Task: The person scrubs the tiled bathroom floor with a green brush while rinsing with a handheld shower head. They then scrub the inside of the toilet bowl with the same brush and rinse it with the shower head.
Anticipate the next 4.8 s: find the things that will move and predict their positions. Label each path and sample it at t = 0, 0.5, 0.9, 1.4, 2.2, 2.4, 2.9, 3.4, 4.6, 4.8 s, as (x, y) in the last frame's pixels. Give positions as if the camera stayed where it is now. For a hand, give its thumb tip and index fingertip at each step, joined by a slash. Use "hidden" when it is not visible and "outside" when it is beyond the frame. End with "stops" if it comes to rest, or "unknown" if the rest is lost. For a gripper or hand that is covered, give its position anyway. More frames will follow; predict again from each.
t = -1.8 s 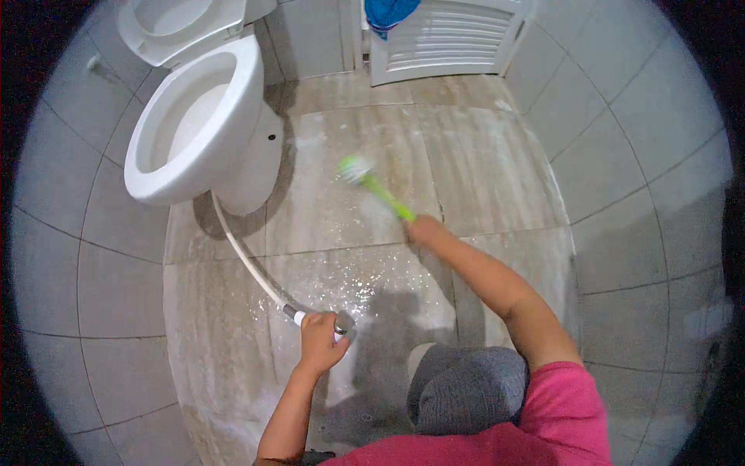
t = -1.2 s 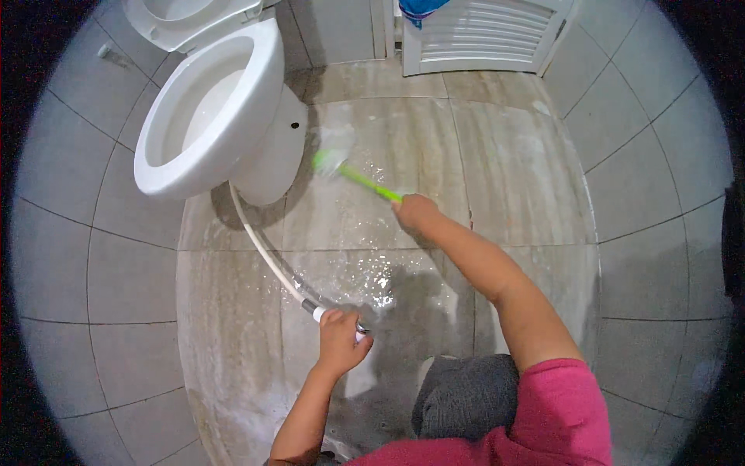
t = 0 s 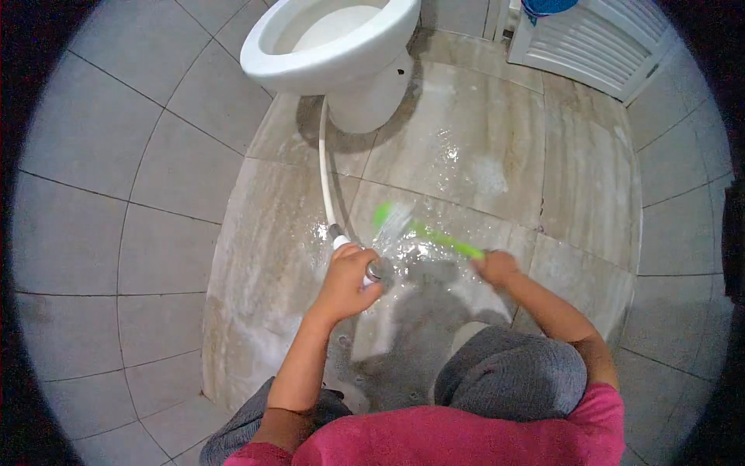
green toilet brush: (430, 234) (451, 267) (472, 241) (590, 266) (501, 164) (473, 163) (441, 128) (457, 111) (438, 248) (521, 164)
white handheld shower head with hose: (354, 256) (372, 252) (379, 256) (380, 258) (381, 255) (386, 251) (393, 248) (379, 262) (255, 233) (246, 241)
left hand: (379, 284)/(376, 265) (394, 280)/(393, 262) (400, 285)/(401, 263) (401, 283)/(398, 268) (403, 281)/(402, 261) (410, 275)/(408, 255) (418, 273)/(416, 254) (402, 288)/(400, 269) (264, 259)/(267, 240) (256, 263)/(257, 243)
right hand: (477, 259)/(488, 262) (497, 293)/(507, 296) (499, 296)/(507, 304) (556, 300)/(554, 305) (515, 216)/(519, 223) (518, 203)/(523, 207) (483, 161)/(488, 166) (476, 147)/(482, 151) (497, 253)/(512, 250) (528, 205)/(539, 209)

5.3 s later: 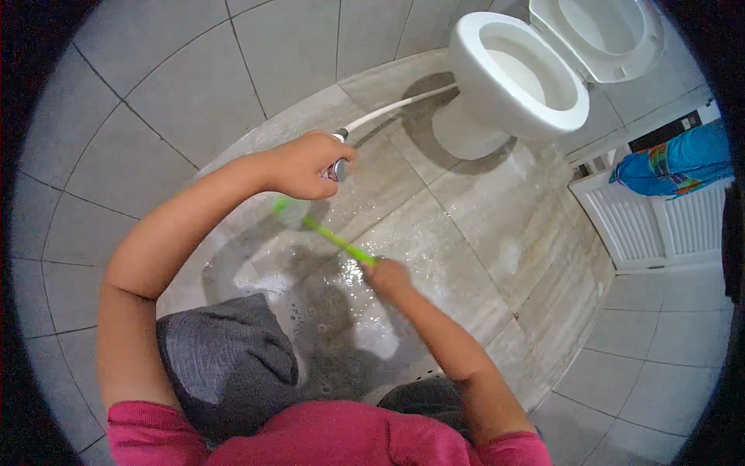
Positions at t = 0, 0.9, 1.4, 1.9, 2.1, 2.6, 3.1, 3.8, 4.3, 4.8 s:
green toilet brush: (325, 233) (430, 172) (457, 200) (476, 250) (489, 262) (510, 283) (536, 324) (502, 278) (541, 298) (525, 268)
white handheld shower head with hose: (336, 161) (288, 135) (298, 147) (328, 157) (330, 162) (363, 179) (369, 190) (373, 191) (375, 192) (392, 198)
left hand: (328, 185)/(338, 171) (278, 159)/(289, 145) (291, 167)/(301, 154) (315, 180)/(327, 165) (318, 185)/(330, 169) (346, 200)/(358, 187) (355, 212)/(366, 199) (360, 213)/(371, 201) (363, 214)/(372, 203) (383, 222)/(395, 209)
right hand: (370, 263)/(383, 267) (414, 208)/(418, 222) (461, 241)/(469, 255) (488, 294)/(496, 304) (488, 312)/(494, 321) (489, 314)/(483, 332) (508, 337)/(497, 349) (488, 317)/(483, 330) (517, 315)/(509, 326) (513, 301)/(503, 317)

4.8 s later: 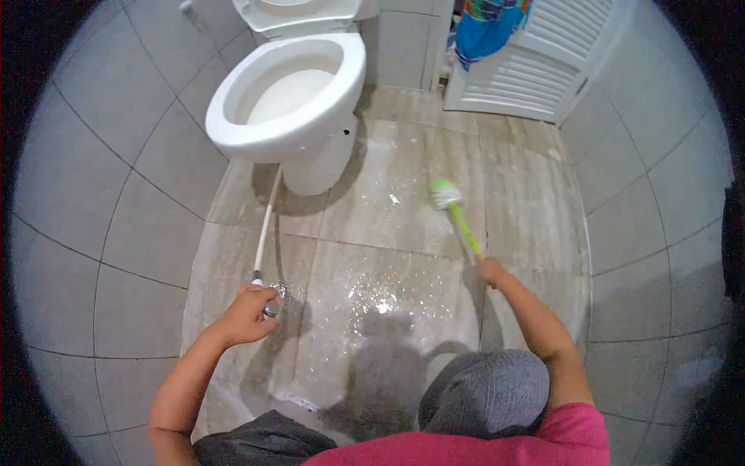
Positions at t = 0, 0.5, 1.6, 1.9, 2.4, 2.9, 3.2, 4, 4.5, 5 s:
green toilet brush: (459, 219) (458, 159) outside outside (271, 21) (284, 39) (314, 40) (331, 81) (271, 115) (284, 121)
white handheld shower head with hose: (267, 302) (293, 260) outside outside (206, 20) (218, 27) (231, 27) (215, 58) (188, 98) (193, 77)
left hand: (274, 322)/(276, 305) (319, 279)/(324, 235) outside outside (200, 14)/(195, 34) (223, 9)/(206, 47) (244, 10)/(217, 46) (225, 39)/(199, 83) (196, 80)/(174, 119) (199, 57)/(179, 97)
right hand: (473, 255)/(478, 273) (443, 180)/(444, 191) (218, 5)/(209, 29) (202, 3)/(189, 24) (245, 35)/(240, 38) (274, 48)/(268, 52) (316, 42)/(309, 54) (337, 90)/(348, 101) (280, 126)/(290, 136) (279, 148)/(287, 152)

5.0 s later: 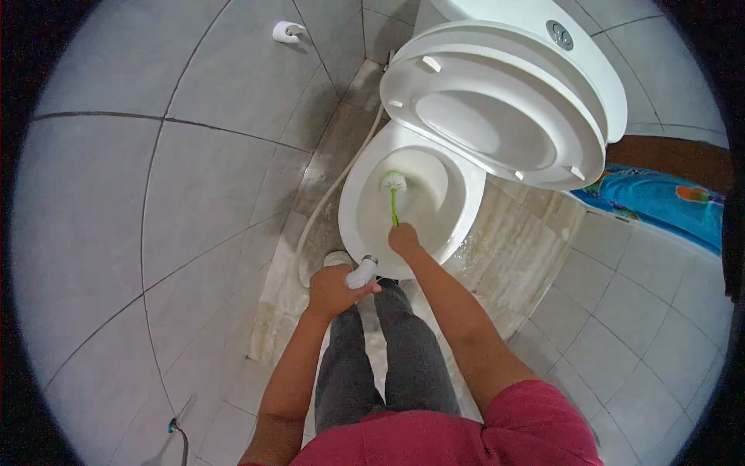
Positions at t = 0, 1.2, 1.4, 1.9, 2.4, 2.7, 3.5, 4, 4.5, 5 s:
green toilet brush: (393, 203) (397, 194) (379, 251) (381, 250) (391, 241) (387, 252) (418, 172) (379, 201) (359, 225) (362, 216)
white handheld shower head with hose: (361, 274) (365, 280) (358, 279) (363, 278) (375, 273) (374, 273) (375, 268) (360, 283) (343, 270) (338, 230)
left hand: (378, 292)/(349, 282) (384, 300)/(357, 284) (377, 297)/(349, 284) (381, 297)/(352, 283) (392, 294)/(363, 279) (389, 293)/(365, 274) (390, 289)/(363, 275) (375, 304)/(348, 287) (358, 293)/(332, 272) (347, 250)/(334, 234)
right hand: (390, 247)/(395, 248) (389, 232)/(393, 235) (395, 274)/(397, 278) (397, 276)/(403, 277) (411, 271)/(415, 268) (416, 285)/(419, 284) (448, 193)/(450, 192) (375, 242)/(373, 242) (349, 271)/(351, 272) (343, 259)/(344, 256)

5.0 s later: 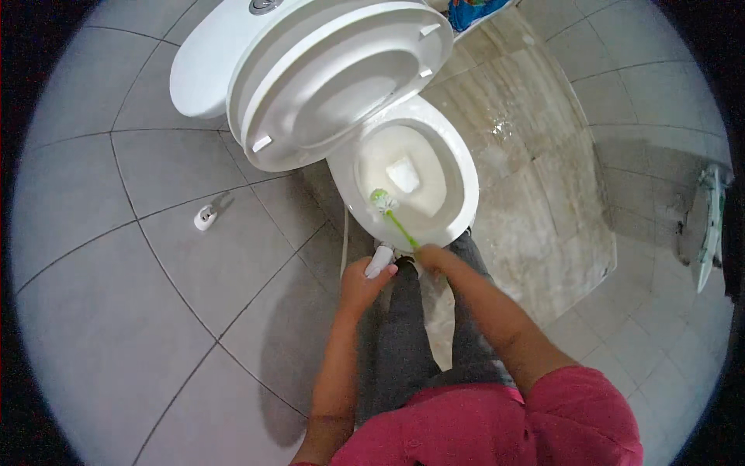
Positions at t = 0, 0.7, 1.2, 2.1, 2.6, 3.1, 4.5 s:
green toilet brush: (396, 221) (401, 192) (428, 151) (402, 169) (372, 190) (432, 152) (447, 221)
right hand: (419, 260)/(418, 257) (417, 230)/(420, 232) (462, 176)/(467, 178) (402, 180)/(403, 181) (392, 217)/(396, 217) (438, 167)/(433, 176) (482, 208)/(485, 207)

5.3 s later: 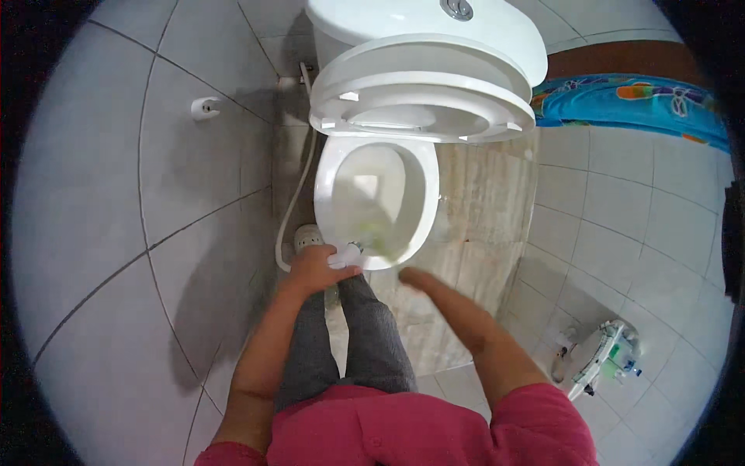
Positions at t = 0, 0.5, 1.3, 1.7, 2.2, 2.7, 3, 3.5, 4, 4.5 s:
green toilet brush: (383, 250) (438, 193) (426, 233) (392, 252) (394, 183) (389, 253) (411, 244) (410, 245) (408, 253) (407, 252)
white handheld shower head with hose: (343, 256) (348, 256) (365, 238) (359, 242) (332, 252) (375, 254) (390, 245) (386, 207) (390, 253) (369, 276)
left hand: (358, 273)/(333, 266) (363, 270)/(341, 257) (381, 254)/(355, 249) (374, 258)/(348, 252) (348, 265)/(327, 259) (388, 271)/(356, 260) (407, 262)/(374, 252) (403, 219)/(372, 219) (406, 271)/(370, 256) (381, 295)/(348, 273)
right hand: (400, 266)/(406, 271) (432, 234)/(434, 246) (425, 272)/(425, 283) (404, 280)/(407, 285) (376, 197)/(376, 202) (398, 288)/(404, 297) (415, 279)/(411, 296) (408, 280)/(401, 296) stops

